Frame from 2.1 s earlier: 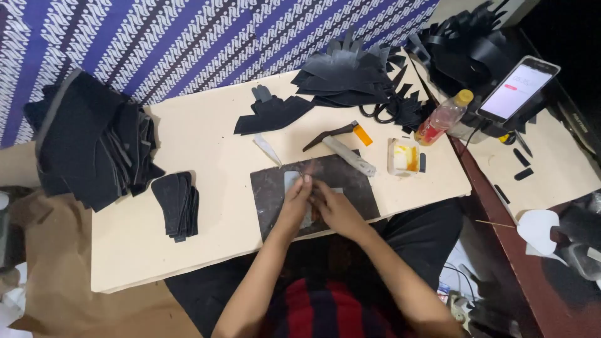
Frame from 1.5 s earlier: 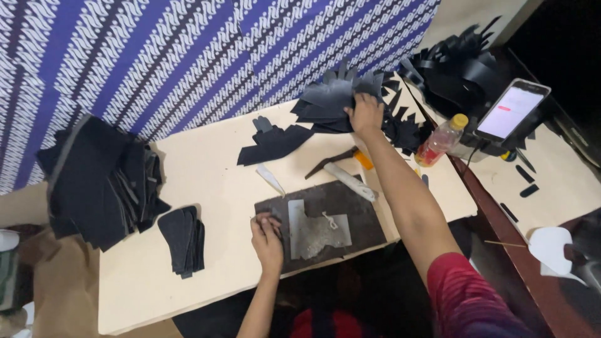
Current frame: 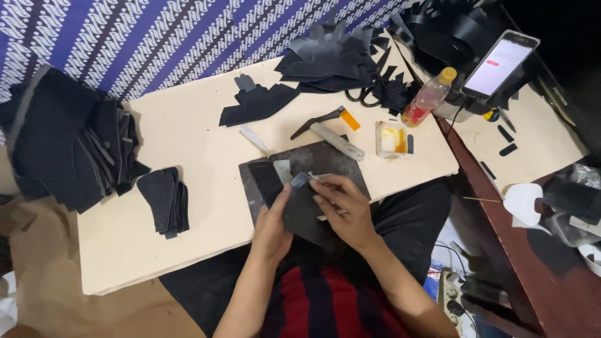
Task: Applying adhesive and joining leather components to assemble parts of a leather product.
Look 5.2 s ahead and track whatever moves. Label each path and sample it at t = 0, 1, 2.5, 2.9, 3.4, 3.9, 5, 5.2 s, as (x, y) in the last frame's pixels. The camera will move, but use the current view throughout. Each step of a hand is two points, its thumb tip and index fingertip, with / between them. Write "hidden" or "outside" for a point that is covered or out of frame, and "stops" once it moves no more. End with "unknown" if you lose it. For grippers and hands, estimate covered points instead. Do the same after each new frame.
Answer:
black leather cutout: (302, 208) (289, 200) (294, 192) (292, 194) (293, 196) stops
left hand: (289, 181)/(296, 186) (276, 205)/(277, 214) (276, 190)/(266, 181) (277, 192)/(279, 176) (280, 189)/(284, 181) (279, 192)/(288, 184) (282, 179)/(288, 181) (284, 181)/(288, 183)
right hand: (315, 192)/(310, 179) (293, 183)/(292, 176) (286, 173)/(287, 170) (288, 170)/(283, 173) (295, 173)/(288, 178) (300, 180)/(292, 181) (312, 200)/(301, 196) (314, 199)/(303, 196)

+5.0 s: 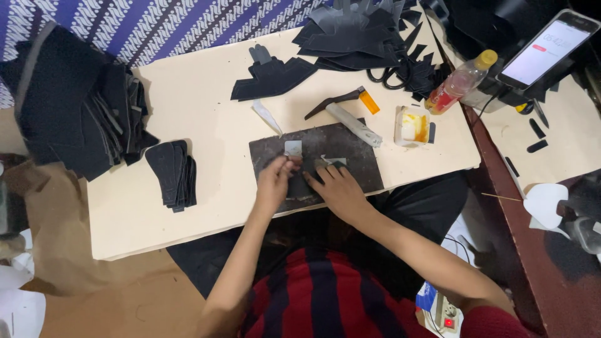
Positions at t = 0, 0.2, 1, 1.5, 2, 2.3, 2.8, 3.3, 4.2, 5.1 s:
hammer with pale handle: (344, 116) (344, 116) (344, 116) (344, 116) (344, 116) (344, 116) (344, 116) (344, 116) (341, 114) (316, 164)
left hand: (292, 160)/(298, 162) (294, 162)/(297, 164) (292, 169)/(291, 175) (284, 154)/(289, 164) (287, 158)/(284, 163) (292, 161)/(288, 162) (295, 161)/(294, 162) (293, 165)/(297, 164) (301, 168)/(300, 169) (302, 169)/(301, 169)
right hand: (322, 183)/(310, 178) (324, 183)/(312, 179) (316, 193)/(306, 182) (316, 196)/(303, 179) (305, 184)/(310, 174) (303, 174)/(311, 170) (306, 177)/(312, 169) (307, 178)/(313, 169) (339, 127)/(348, 111) (321, 166)/(320, 165)

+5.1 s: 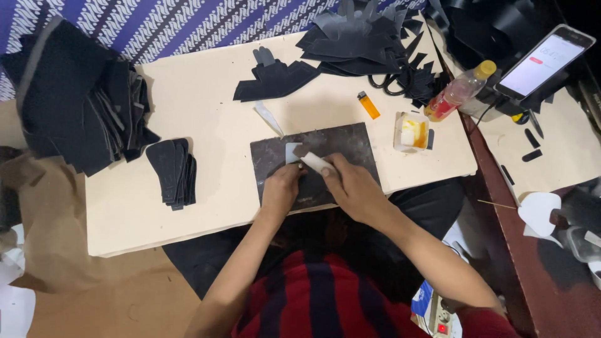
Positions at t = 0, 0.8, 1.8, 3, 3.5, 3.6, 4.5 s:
hammer with pale handle: (321, 166) (339, 186) (336, 186) (340, 122) stops
thin metal punch: (300, 167) (286, 167) (298, 169) (296, 167) (293, 159) (292, 162) hidden
black leather cutout: (309, 186) (305, 182) (309, 187) (312, 182) (322, 179) (321, 182) (276, 78)
left hand: (304, 171)/(303, 172) (277, 154)/(282, 163) (302, 170)/(304, 170) (300, 170)/(299, 172) (295, 167)/(300, 166) (294, 168)/(299, 168) (286, 181)/(288, 182)
right hand: (325, 169)/(323, 167) (342, 189)/(345, 205) (339, 188)/(341, 202) (337, 132)/(349, 123) (338, 168)/(323, 167) (314, 187)/(318, 168) (353, 51)/(367, 32)

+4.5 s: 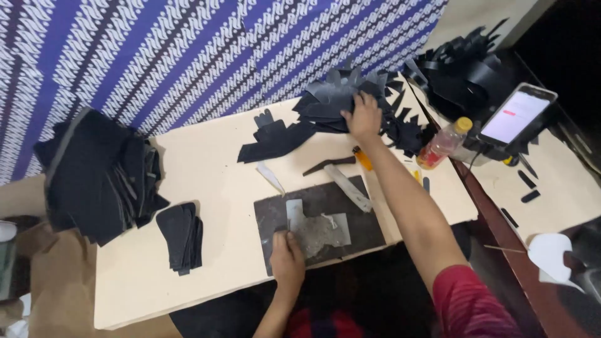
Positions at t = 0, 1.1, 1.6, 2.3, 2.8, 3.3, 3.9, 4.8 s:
thin metal punch: hidden hidden hidden hidden (271, 222) (274, 225) (285, 226) (292, 225)
black leather cutout: (338, 96) (302, 253) (304, 260) (296, 250) (297, 239) (296, 238) (300, 241) (304, 242)
left hand: (289, 237)/(292, 237) (307, 237)/(299, 235) (306, 234)/(305, 243) (306, 242)/(298, 239) (293, 225)/(274, 224) (282, 224)/(285, 224) (285, 227)/(291, 224) (296, 226)/(300, 227)
right hand: (344, 111)/(355, 94) (343, 224)/(343, 234) (317, 240)/(316, 238) (306, 239)/(308, 230) (307, 222)/(312, 211) (308, 221)/(311, 214) (305, 222)/(312, 213) (336, 185)/(347, 169)

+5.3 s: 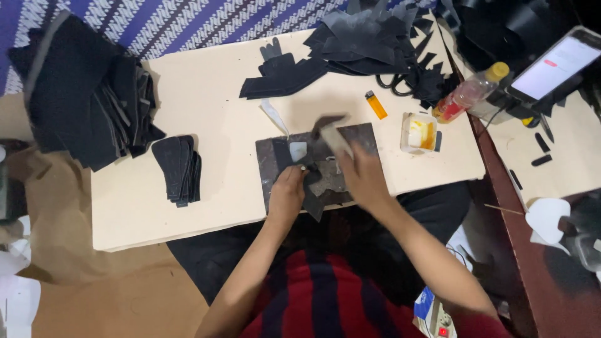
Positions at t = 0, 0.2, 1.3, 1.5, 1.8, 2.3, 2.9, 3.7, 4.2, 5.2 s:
hammer with pale handle: (339, 146) (330, 173) (352, 124) (352, 123) (351, 126) stops
thin metal punch: (303, 169) (300, 169) (279, 166) (285, 167) (272, 167) (290, 168) (281, 184) (283, 182) (264, 165) (266, 170)
black leather cutout: (309, 187) (309, 188) (302, 180) (302, 180) (302, 180) (313, 180) (318, 178) (319, 175) (284, 148) (285, 75)
left hand: (304, 173)/(305, 174) (302, 174)/(304, 172) (285, 164)/(286, 166) (296, 166)/(296, 173) (285, 167)/(280, 178) (296, 165)/(294, 168) (282, 184)/(288, 178) (282, 184)/(288, 178) (262, 167)/(266, 157) (269, 162)/(275, 167)
right hand: (338, 151)/(342, 161) (332, 175)/(332, 184) (347, 132)/(362, 129) (348, 132)/(363, 129) (348, 135)/(363, 123) (310, 165)/(318, 151) (323, 166)/(319, 163) (313, 159)/(310, 169) (353, 140)/(319, 162) (303, 86)/(315, 84)

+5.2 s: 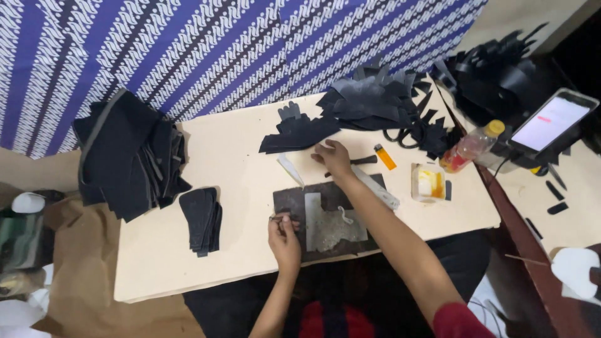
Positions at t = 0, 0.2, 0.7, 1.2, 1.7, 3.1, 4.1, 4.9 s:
black leather cutout: (368, 97) (368, 97) (366, 94) (306, 204) (322, 249) (325, 260) (315, 248) (320, 231)
left hand: (284, 212)/(289, 216) (285, 216)/(288, 215) (282, 217)/(289, 217) (312, 208)/(301, 201) (331, 245)/(324, 224) (324, 241)/(321, 244) (336, 241)/(318, 237) (311, 245)/(318, 224)
right hand: (315, 141)/(327, 138) (354, 119)/(358, 109) (369, 103)/(376, 105) (311, 231)/(315, 226) (338, 232)/(348, 227) (341, 239)/(339, 231) (331, 238)/(327, 225) (316, 213)/(312, 208)

